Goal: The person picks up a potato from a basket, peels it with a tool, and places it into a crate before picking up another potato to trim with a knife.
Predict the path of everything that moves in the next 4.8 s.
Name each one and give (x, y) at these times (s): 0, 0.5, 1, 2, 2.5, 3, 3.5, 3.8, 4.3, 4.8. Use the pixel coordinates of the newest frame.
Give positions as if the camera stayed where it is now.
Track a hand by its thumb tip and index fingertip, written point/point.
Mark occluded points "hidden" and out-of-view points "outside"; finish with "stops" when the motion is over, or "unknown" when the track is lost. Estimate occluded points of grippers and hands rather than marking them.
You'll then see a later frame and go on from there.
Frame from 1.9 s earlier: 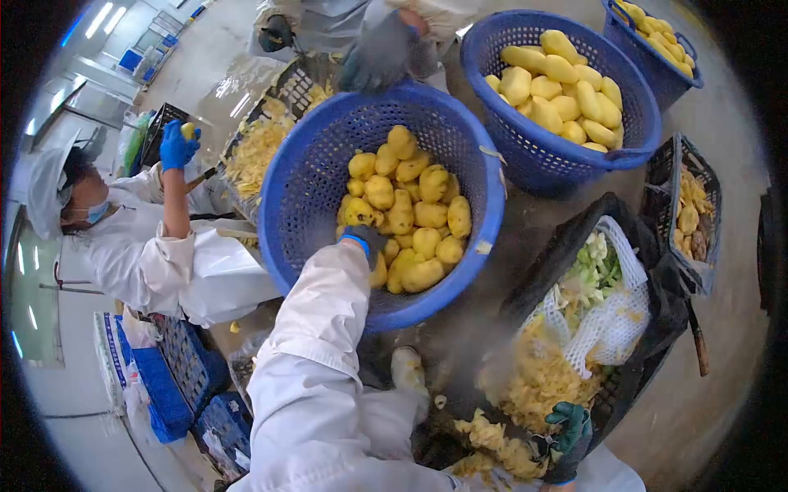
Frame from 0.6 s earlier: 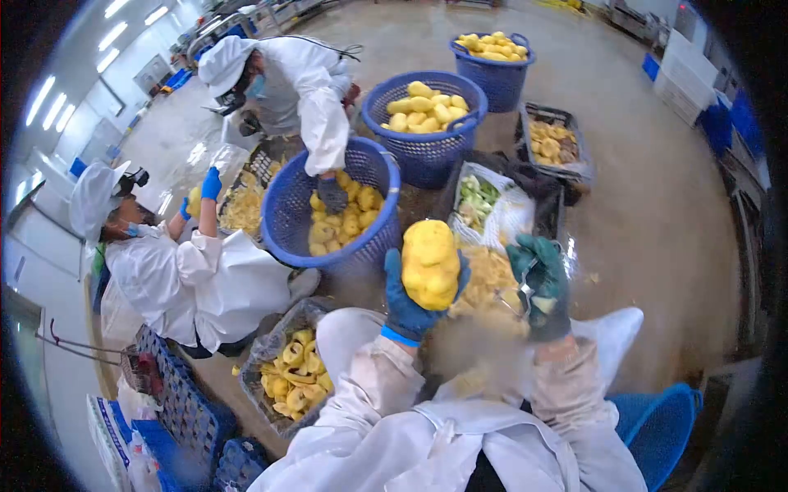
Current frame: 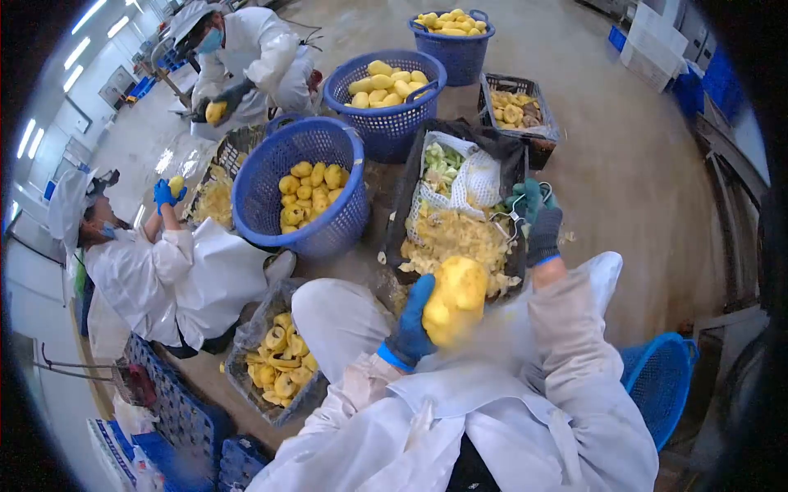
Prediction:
large yellow potato: (454, 299) (461, 314) (461, 314) (460, 309) (458, 293) (460, 287) (441, 268) (451, 260) (450, 261) (404, 198)
metal vegetable peeler: (513, 216) (496, 235) (515, 242) (510, 259) (477, 292) (486, 279) (515, 254) (469, 265) (493, 236) (565, 173)
left hand: (426, 277)/(465, 274) (460, 333)/(466, 289) (463, 332)/(454, 285) (436, 307)/(466, 291) (443, 291)/(458, 278) (443, 283)/(464, 271) (416, 256)/(446, 247) (427, 249)/(456, 242) (432, 253)/(456, 245) (393, 197)/(405, 190)
right hand: (523, 183)/(515, 182) (491, 212)/(490, 215) (529, 211)/(522, 215) (521, 230)/(515, 230) (503, 248)/(496, 245) (502, 243)/(492, 243) (542, 214)/(523, 215) (477, 234)/(468, 225) (507, 213)/(495, 209) (563, 146)/(562, 136)

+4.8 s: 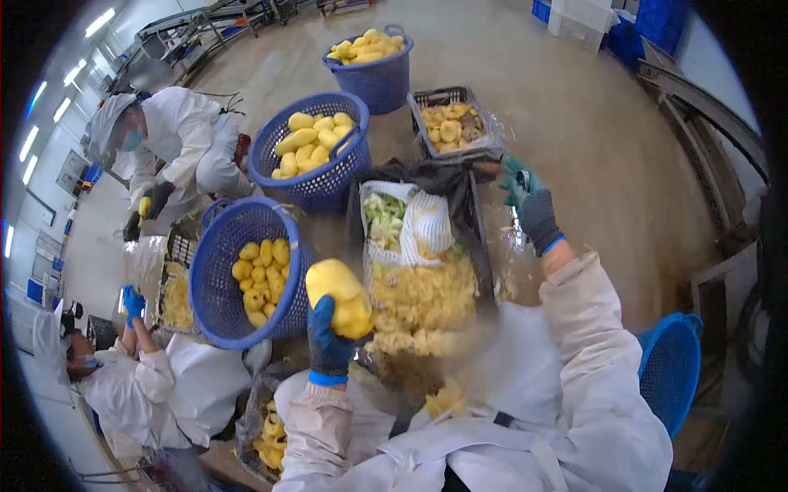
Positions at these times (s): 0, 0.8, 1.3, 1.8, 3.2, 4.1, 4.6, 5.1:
large yellow potato: (340, 298) (285, 310) (242, 465) outside (275, 486) (265, 480) (254, 489) (254, 490)
curved dark knife with wooden handle: (480, 166) (388, 248) (262, 473) (296, 451) (289, 491) (277, 474) outside (279, 482)
left hand: (326, 303)/(340, 286) (259, 314)/(277, 290) (234, 477)/(230, 457) outside/(256, 489) outside/(261, 479) (259, 488)/(255, 475) outside/(241, 481) outside/(244, 483)
right hand: (508, 179)/(506, 164) (407, 265)/(384, 236) (291, 469)/(261, 466) (308, 459)/(294, 446) (304, 488)/(287, 486) (286, 471)/(270, 465) (297, 486)/(274, 487) (297, 478)/(277, 475)

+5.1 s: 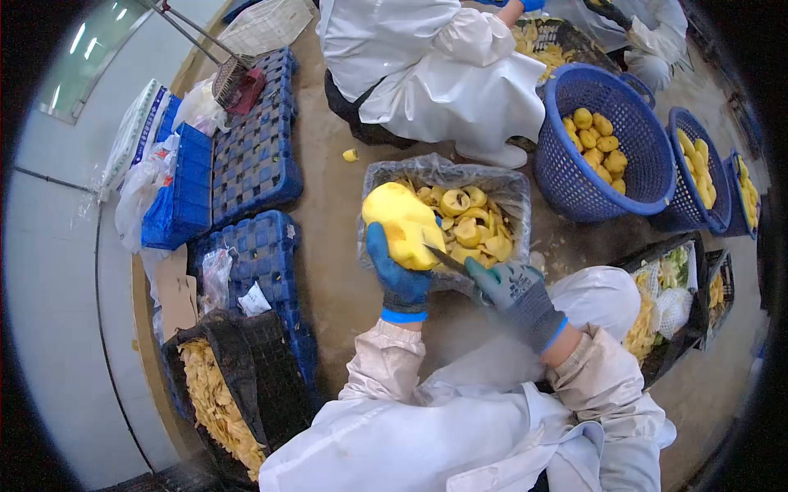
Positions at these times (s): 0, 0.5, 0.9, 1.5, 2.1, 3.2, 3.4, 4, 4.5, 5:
large yellow potato: (403, 225) (410, 226) (422, 230) (409, 208) (422, 222) (434, 238) (436, 240) (438, 237) (442, 242) (434, 247)
metal vegetable peeler: hidden (511, 298) (517, 282) (509, 291) (515, 281) (519, 283) (507, 287) (525, 276) (542, 266) (549, 261)
curved dark knife with wooden handle: (459, 268) (475, 272) (480, 268) (481, 269) (492, 257) (496, 260) (482, 266) (464, 272) (451, 269) (447, 264)
left hand: (372, 227)/(399, 202) (382, 218)/(411, 200) (393, 221)/(429, 200) (399, 210)/(401, 195) (393, 210)/(418, 196) (406, 223)/(436, 214) (409, 224)/(438, 217) (403, 227)/(434, 210) (409, 234)/(442, 220) (403, 232)/(432, 218)
right hand: (483, 295)/(474, 262) (495, 303)/(488, 272) (497, 289)/(485, 279) (492, 298)/(485, 277) (497, 286)/(496, 261) (499, 289)/(495, 267) (491, 289)/(489, 266) (494, 299)/(481, 267) (480, 294)/(463, 261) (478, 290)/(464, 256)

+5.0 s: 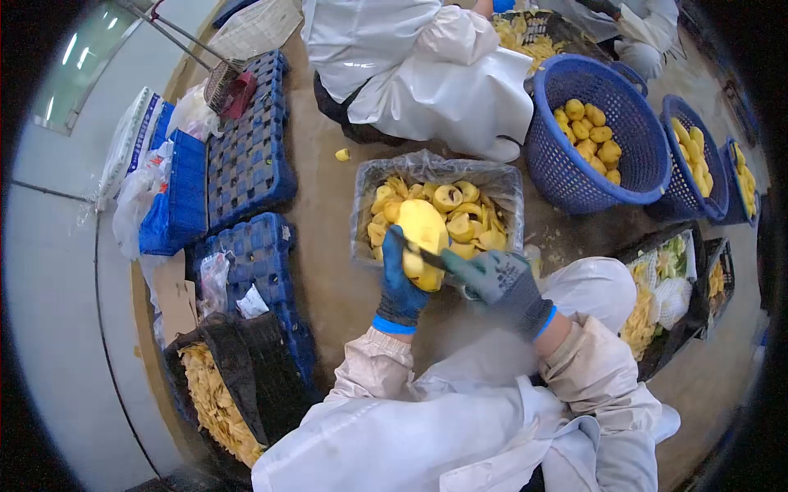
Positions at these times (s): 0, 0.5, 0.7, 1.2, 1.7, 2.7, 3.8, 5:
large yellow potato: (422, 244) (431, 254) (433, 261) (421, 249) (415, 242) (405, 243) (689, 282) (686, 322)
metal vegetable peeler: (539, 254) (546, 250) (543, 254) (490, 288) (518, 268) (558, 271) (701, 369) (717, 344)
curved dark knife with wooden handle: (435, 261) (463, 251) (467, 255) (451, 276) (494, 244) (537, 243) (721, 348) (720, 340)
left hand: (390, 230)/(420, 215) (402, 236)/(436, 223) (405, 237)/(441, 230) (389, 233)/(421, 221) (389, 234)/(416, 221) (376, 231)/(414, 205) (694, 262)/(691, 274) (691, 318)/(688, 315)
right hand: (468, 286)/(452, 252) (482, 275)/(475, 243) (482, 277)/(479, 250) (477, 292)/(468, 272) (495, 271)/(495, 250) (534, 275)/(532, 251) (712, 358)/(712, 358) (729, 339)/(726, 320)

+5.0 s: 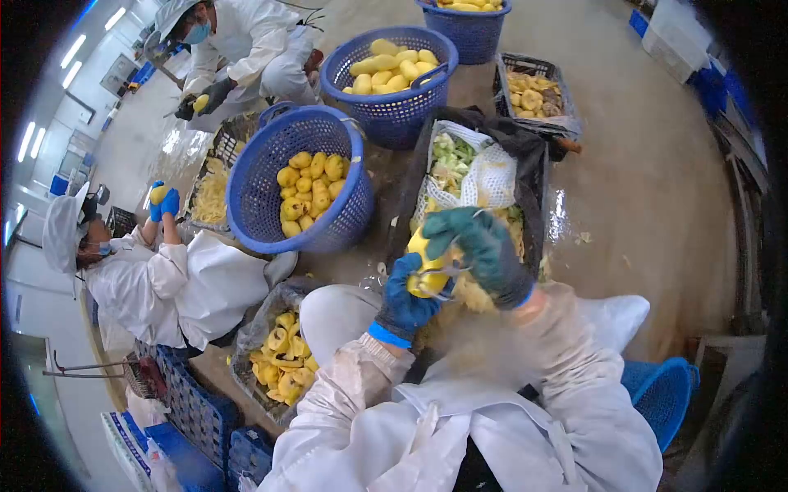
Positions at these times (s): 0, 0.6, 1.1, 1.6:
large yellow potato: (427, 261) (447, 298) (484, 317) (484, 320)
metal vegetable peeler: (437, 271) (458, 325) (502, 315) (516, 282)
left hand: (418, 261)/(436, 242) (432, 297)/(452, 279) (473, 320)/(492, 300) (476, 320)/(492, 295)
right hand: (452, 242)/(434, 227) (480, 281)/(461, 280) (532, 265)/(506, 268) (535, 246)/(517, 248)

